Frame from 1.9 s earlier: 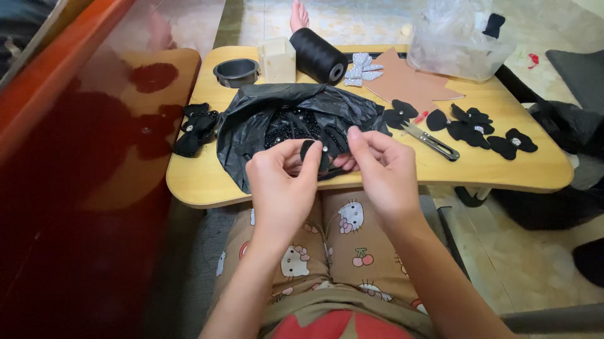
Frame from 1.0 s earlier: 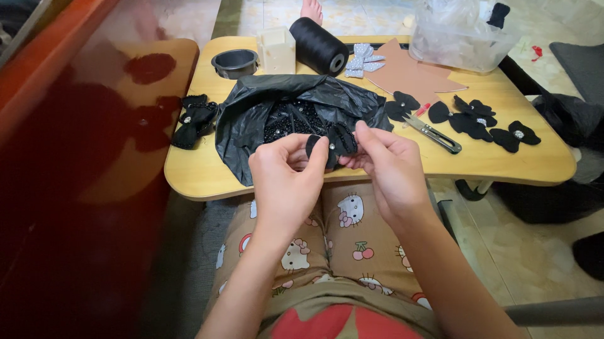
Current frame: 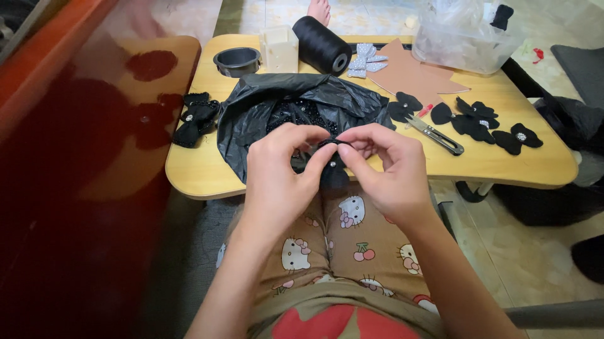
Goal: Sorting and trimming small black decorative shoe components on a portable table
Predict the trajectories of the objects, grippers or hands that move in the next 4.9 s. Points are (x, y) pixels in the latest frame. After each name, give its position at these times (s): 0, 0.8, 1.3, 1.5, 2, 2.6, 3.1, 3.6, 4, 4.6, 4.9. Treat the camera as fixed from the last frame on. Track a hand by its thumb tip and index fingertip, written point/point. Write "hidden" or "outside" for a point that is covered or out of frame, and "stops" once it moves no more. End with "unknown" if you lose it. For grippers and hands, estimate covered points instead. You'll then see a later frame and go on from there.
black fabric bow with rhinestone: (332, 164) (329, 166) (330, 171) (329, 173) (335, 176) (338, 174) (332, 171) (336, 171) (337, 178) (338, 177) (332, 177)
left hand: (330, 146)/(327, 137) (322, 146)/(327, 143) (325, 150)/(330, 147) (323, 152)/(329, 153) (327, 160)/(328, 158) (332, 169)/(328, 162) (325, 164)/(322, 162) (321, 165)/(322, 164) (324, 168)/(327, 165) (325, 163)/(327, 161) (322, 164)/(322, 163)
right hand: (337, 150)/(337, 139) (356, 138)/(345, 138) (336, 148)/(335, 149) (337, 156)/(337, 155) (339, 160)/(341, 160) (340, 158)/(342, 157) (334, 161)/(333, 155) (341, 160)/(339, 156) (345, 164)/(341, 167) (345, 160)/(337, 162) (339, 165)/(335, 164)

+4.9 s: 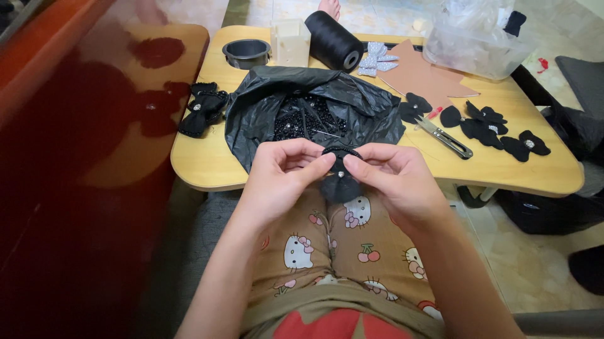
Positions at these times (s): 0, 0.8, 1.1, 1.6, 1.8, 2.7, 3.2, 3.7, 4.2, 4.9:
black fabric bow with rhinestone: (341, 174) (338, 172) (338, 171) (338, 171) (338, 172) (344, 169) (337, 174) (332, 173) (324, 168) (331, 167)
left hand: (331, 161)/(331, 160) (327, 159)/(328, 160) (326, 160)/(327, 160) (326, 161)/(328, 158) (328, 161)/(329, 160) (333, 164)/(333, 154) (336, 165)/(334, 160) (328, 155)/(330, 158) (319, 151)/(321, 156) (316, 155)/(314, 159)

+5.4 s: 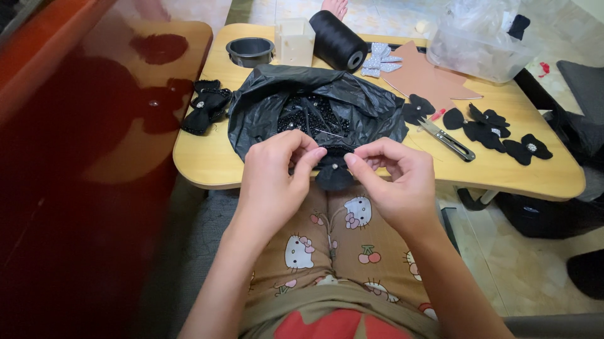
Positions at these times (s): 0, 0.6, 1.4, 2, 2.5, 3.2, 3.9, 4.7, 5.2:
black fabric bow with rhinestone: (335, 168) (325, 176) (334, 173) (333, 172) (336, 174) (348, 166) (266, 116) stops
left hand: (321, 151)/(316, 160) (329, 154)/(332, 160) (328, 159)/(332, 160) (325, 157)/(330, 161) (328, 161)/(328, 168) (330, 162)/(333, 166) (253, 111)/(236, 87) (293, 132)/(295, 125) (295, 144)/(302, 141)
right hand: (351, 163)/(352, 159) (338, 170)/(339, 166) (347, 163)/(348, 161) (347, 158)/(348, 156) (343, 162)/(342, 161) (352, 155)/(352, 153) (403, 134)/(406, 129) (476, 146)/(478, 147) (328, 129)/(329, 132)

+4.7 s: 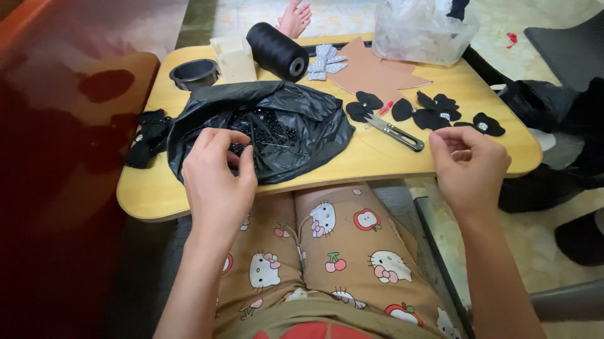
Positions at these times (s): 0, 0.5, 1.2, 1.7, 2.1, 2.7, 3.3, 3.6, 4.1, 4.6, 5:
sewing needle with thread: (277, 145) (272, 146) (269, 130) (274, 125) (285, 144) (293, 135) (301, 129) (329, 121) (290, 134) (275, 156) (274, 155)
left hand: (246, 154)/(246, 147) (254, 164)/(260, 161) (249, 156)/(250, 151) (266, 144)/(259, 132) (286, 146)/(299, 173) (186, 138)/(197, 164) (161, 137)/(180, 163) (156, 128)/(176, 149) (256, 163)/(250, 150) (278, 165)/(278, 158) (270, 162)/(269, 156)
right hand: (436, 139)/(438, 139) (286, 144)/(288, 147) (279, 131)/(276, 122) (279, 125)/(275, 121) (296, 128)/(289, 123) (305, 125)/(297, 124) (313, 122)/(307, 120) (347, 113)/(340, 113) (291, 135)/(288, 135) (276, 144)/(274, 143) (280, 144)/(279, 147)

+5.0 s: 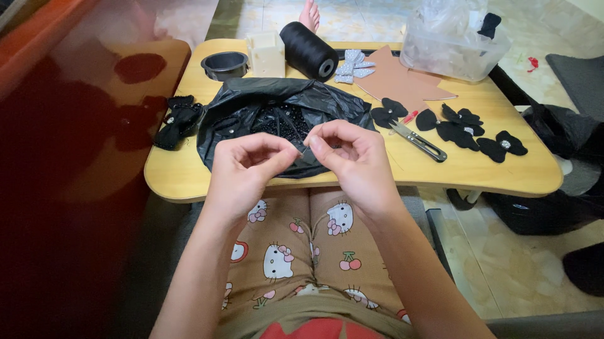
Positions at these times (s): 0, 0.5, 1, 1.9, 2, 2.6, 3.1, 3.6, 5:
sewing needle with thread: (305, 148) (321, 130) (321, 130) (309, 152) (308, 151) (317, 140) (346, 124) (345, 127) hidden
left hand: (296, 155)/(296, 149) (267, 132)/(272, 139) (297, 143)/(305, 146) (300, 141)/(302, 157) (298, 140)/(299, 157) (285, 132)/(294, 148) (195, 97)/(193, 105) (219, 85)/(218, 84) (322, 144)/(333, 139)
right hand: (308, 139)/(306, 141) (331, 123)/(326, 121) (333, 123)/(325, 121) (311, 141)/(308, 145) (311, 140)/(308, 145) (325, 129)/(319, 132) (359, 117)/(349, 115) (358, 120)/(348, 119) (334, 160)/(324, 160)

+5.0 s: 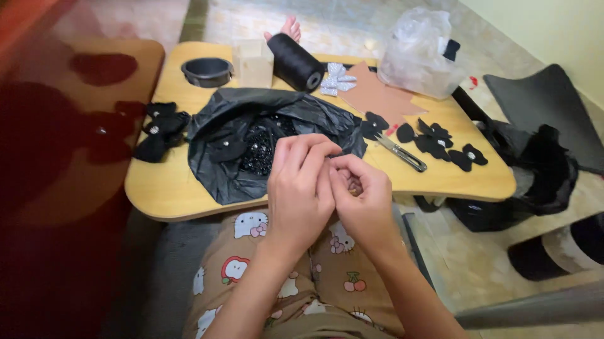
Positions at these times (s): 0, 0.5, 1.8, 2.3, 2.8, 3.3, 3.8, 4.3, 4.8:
sewing needle with thread: hidden (317, 166) (327, 171) (326, 172) (324, 173) (398, 156) (424, 145) (422, 134) (421, 124)
metal thread snips: (401, 153) (401, 153) (401, 153) (401, 153) (401, 153) (401, 153) (417, 144) hidden hidden
left hand: (328, 159)/(340, 155) (304, 158)/(320, 156) (321, 167)/(329, 168) (323, 167)/(325, 169) (320, 173)/(327, 170) (311, 174)/(317, 172) (310, 174)/(314, 173) (304, 175)/(309, 174) (306, 176)/(311, 177)
right hand: (332, 173)/(322, 173) (329, 176)/(321, 177) (334, 174)/(326, 178) (331, 171)/(325, 176) (331, 172)/(326, 173) (391, 164)/(391, 165) (431, 149)/(427, 152) (422, 134)/(424, 141) (395, 137)/(400, 149)

